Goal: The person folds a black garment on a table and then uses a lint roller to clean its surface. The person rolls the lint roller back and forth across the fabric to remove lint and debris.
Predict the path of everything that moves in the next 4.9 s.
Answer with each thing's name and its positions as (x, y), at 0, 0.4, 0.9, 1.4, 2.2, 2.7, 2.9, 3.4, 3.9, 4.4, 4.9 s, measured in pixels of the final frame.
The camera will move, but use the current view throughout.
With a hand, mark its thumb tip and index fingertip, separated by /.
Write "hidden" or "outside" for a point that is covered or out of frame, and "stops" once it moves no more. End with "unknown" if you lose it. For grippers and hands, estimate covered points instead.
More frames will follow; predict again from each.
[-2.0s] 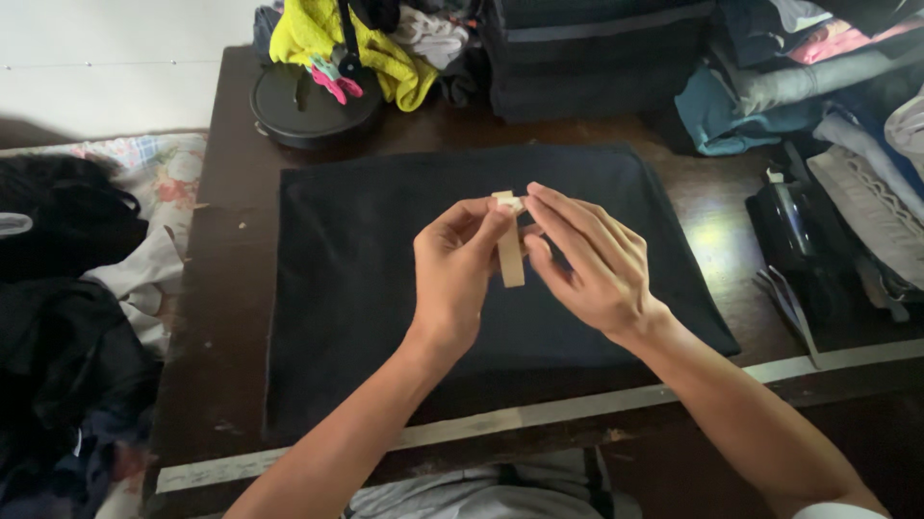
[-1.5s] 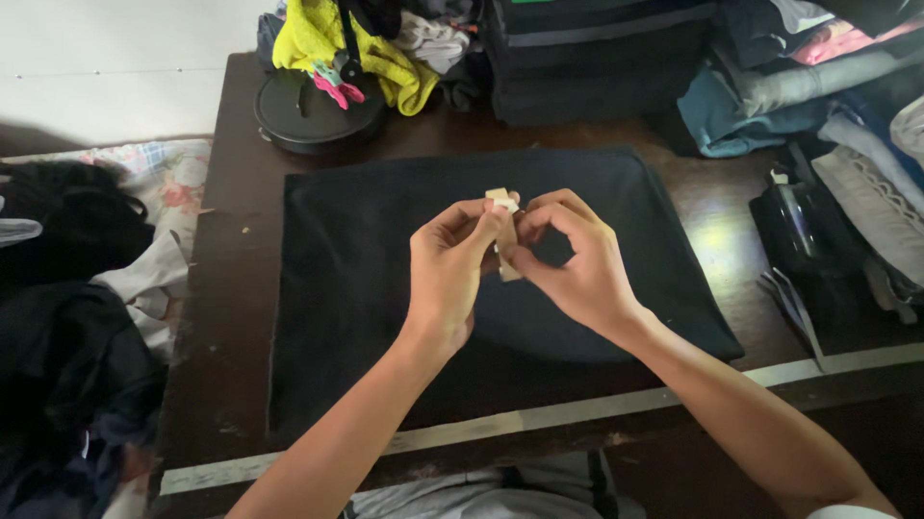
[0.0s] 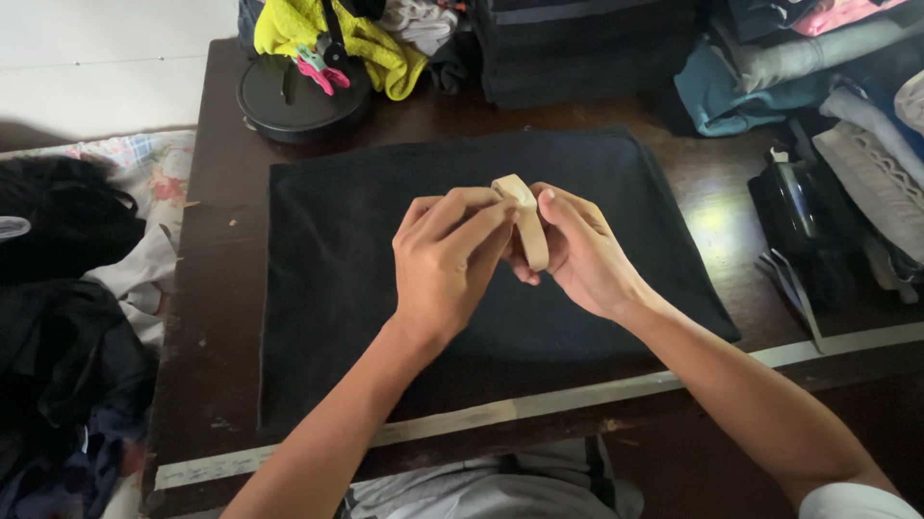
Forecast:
roll of beige masking tape: (524, 222) (520, 217) (520, 214) (517, 216) (510, 209) (513, 207) (513, 210) (508, 206) (505, 213) stops
left hand: (510, 223)/(509, 206) (505, 241)/(511, 219) (510, 225)/(507, 207) (502, 212)/(489, 200) (500, 210)/(497, 210) (507, 214)/(516, 196) (508, 216)/(511, 191) (505, 215)/(504, 189) (497, 208)/(499, 185) (505, 219)/(505, 182) (505, 226)/(512, 188)
right hand: (548, 185)/(513, 220) (539, 192)/(513, 226) (533, 197)/(502, 217) (527, 209)/(503, 230) (517, 225)/(500, 226) (515, 223)/(491, 217) (519, 218)/(489, 214) (516, 217)/(487, 210) (525, 208)/(483, 203) (520, 214)/(485, 200) (523, 217)/(490, 207)

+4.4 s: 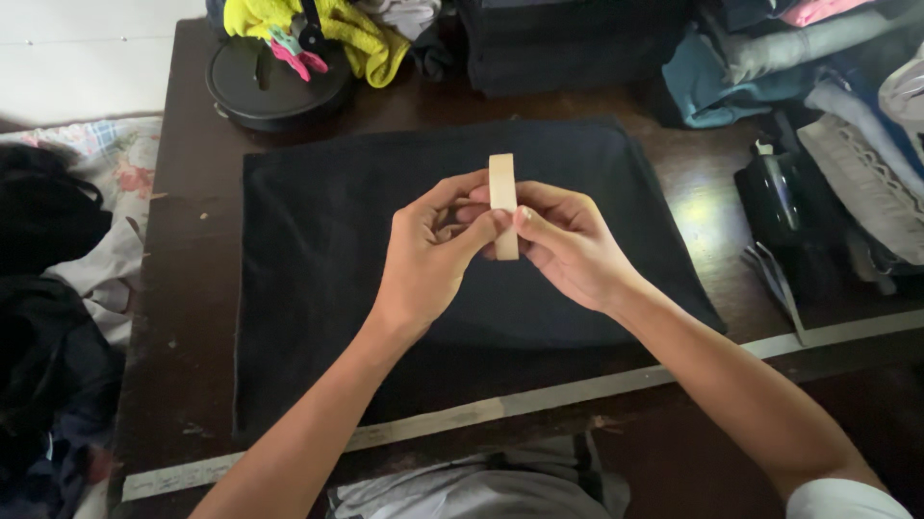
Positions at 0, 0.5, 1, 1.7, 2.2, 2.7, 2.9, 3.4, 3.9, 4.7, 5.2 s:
roll of beige masking tape: (504, 206) (507, 211) (515, 205) (513, 205) (525, 199) (519, 204) (518, 206) (491, 195) (494, 194) (513, 208) (523, 204)
left hand: (501, 213)/(500, 175) (501, 220)/(508, 181) (500, 215)/(477, 207) (497, 217)/(492, 204) (495, 218)/(491, 202) (488, 219)/(487, 207) (488, 219)/(482, 203) (490, 213)/(481, 202) (494, 218)/(484, 209) (500, 222)/(492, 185) (498, 222)/(466, 189)
right hand: (517, 208)/(480, 193) (519, 212)/(484, 200) (517, 213)/(490, 196) (519, 216)/(503, 195) (515, 215)/(499, 194) (513, 223)/(495, 200) (514, 225)/(491, 202) (514, 205)/(496, 192) (513, 213)/(503, 205) (520, 224)/(518, 213) (519, 224)/(517, 213)

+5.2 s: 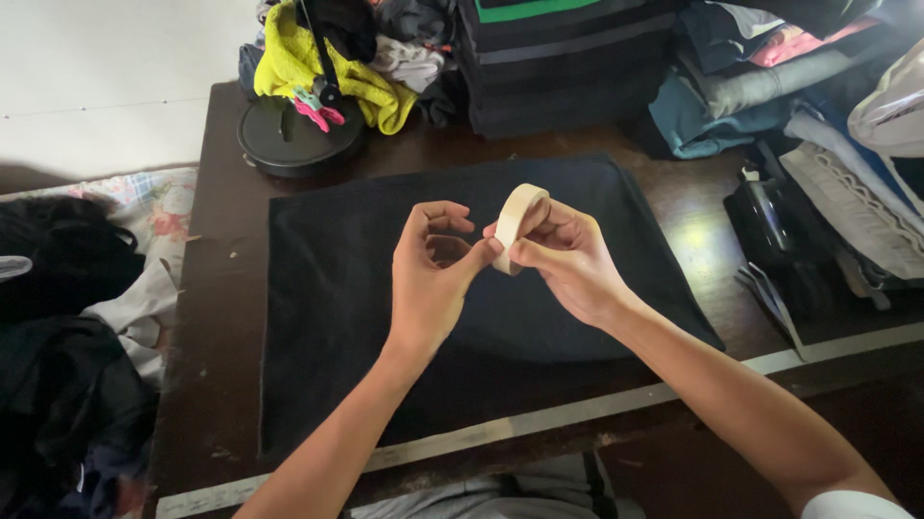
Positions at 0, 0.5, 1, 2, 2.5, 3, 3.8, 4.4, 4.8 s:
roll of beige masking tape: (520, 228) (531, 221) (529, 219) (549, 203) (619, 145) (555, 177) (323, 182) (340, 167) (353, 123)
left hand: (497, 245)/(467, 216) (494, 243)/(475, 226) (493, 241)/(477, 237) (463, 232)/(455, 224) (347, 204)/(344, 190) (274, 215)/(280, 202) (308, 232)/(291, 199) (306, 232)/(293, 197) (293, 230)/(275, 195)
right hand: (516, 246)/(515, 237) (512, 249)/(519, 240) (511, 247)/(518, 239) (545, 210)/(546, 204) (580, 168)/(586, 163) (528, 210)/(529, 201) (335, 211)/(312, 207) (337, 206)/(334, 194) (339, 160)/(343, 151)

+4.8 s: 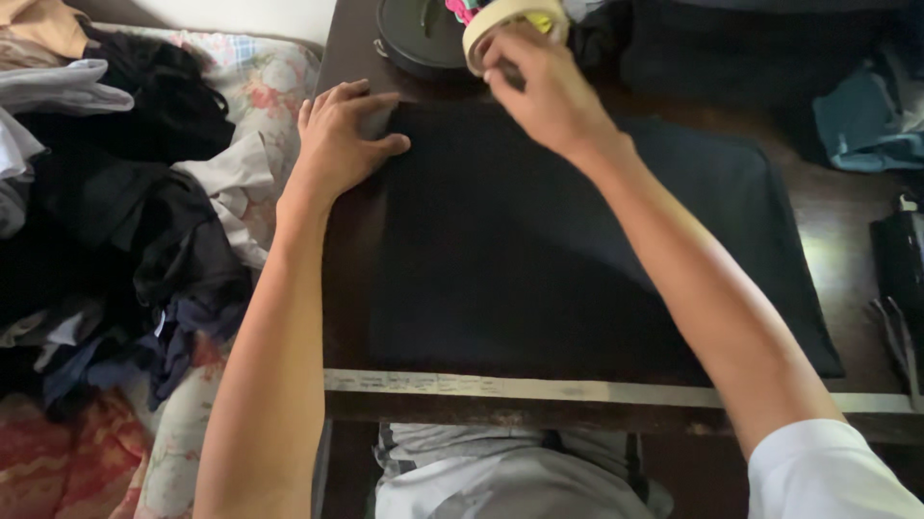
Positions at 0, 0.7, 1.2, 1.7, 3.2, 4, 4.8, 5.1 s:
roll of beige masking tape: (515, 35) (438, 48) (448, 40) (465, 69) (481, 67) (489, 107) (578, 31) (627, 109)
left hand: (401, 140)/(392, 97) (402, 127)/(393, 103) (400, 128)/(391, 103) (398, 126)/(389, 102) (389, 122)/(395, 108) (383, 127)/(393, 109) (443, 167)/(432, 108) (451, 175)/(435, 113)
right hand: (485, 74)/(493, 64) (436, 87)/(428, 76) (429, 81)/(435, 74) (454, 116)/(453, 104) (476, 108)/(473, 97) (486, 134)/(480, 122) (554, 71)/(558, 61) (595, 131)/(603, 128)

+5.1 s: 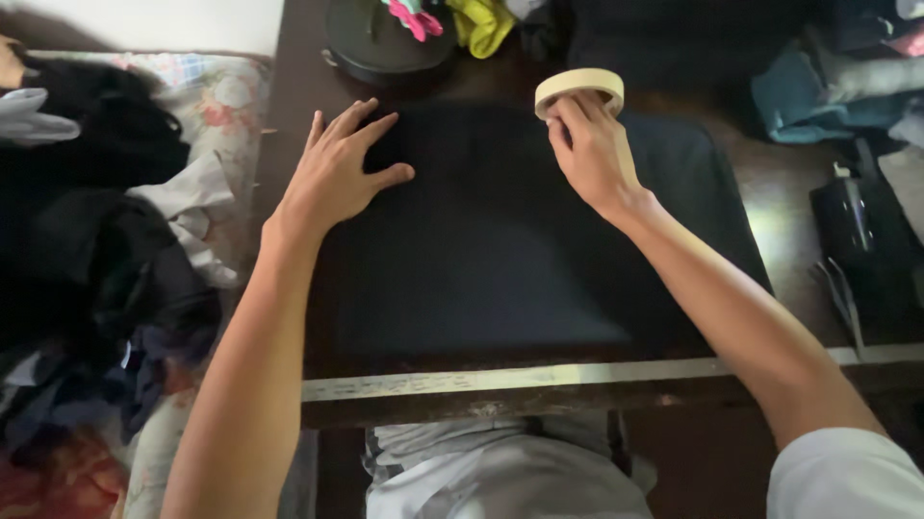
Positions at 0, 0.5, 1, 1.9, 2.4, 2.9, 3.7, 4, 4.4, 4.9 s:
roll of beige masking tape: (579, 97) (656, 115) (615, 89) (623, 59) (602, 118) (624, 107) (618, 119) (634, 98) (633, 89) (622, 79)
folded black garment: (546, 231) (606, 243) (615, 252) (598, 252) stops
left hand: (412, 176)/(389, 114) (470, 174)/(448, 124) (526, 179)/(521, 141) (530, 179)/(515, 133) (533, 178)/(518, 131) stops
right hand: (550, 120)/(558, 117) (625, 137)/(632, 132) (601, 129)/(593, 111) (596, 108)/(596, 98) (596, 140)/(590, 127) (611, 136)/(606, 127) (609, 142)/(603, 131) (623, 133)/(614, 122) (617, 136)/(610, 120) (608, 126)/(599, 113)

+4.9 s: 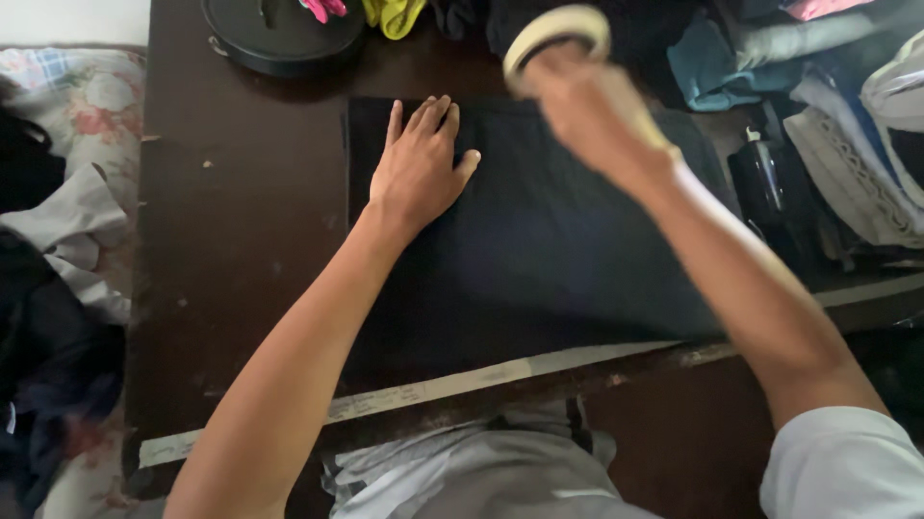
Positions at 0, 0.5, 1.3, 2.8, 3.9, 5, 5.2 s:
roll of beige masking tape: (556, 49) (513, 95) (548, 8) (564, 86) (575, 81) (593, 90) (617, 78)
left hand: (475, 157)/(450, 102) (476, 159)/(453, 103) (406, 122)/(412, 91) (363, 134)/(385, 98) (358, 138)/(383, 101) stops
right hand: (546, 100)/(535, 86) (512, 125)/(496, 106) (522, 55)/(518, 37) (555, 130)/(541, 116) (563, 131)/(547, 116) (577, 132)/(568, 120) (589, 123)/(582, 111)

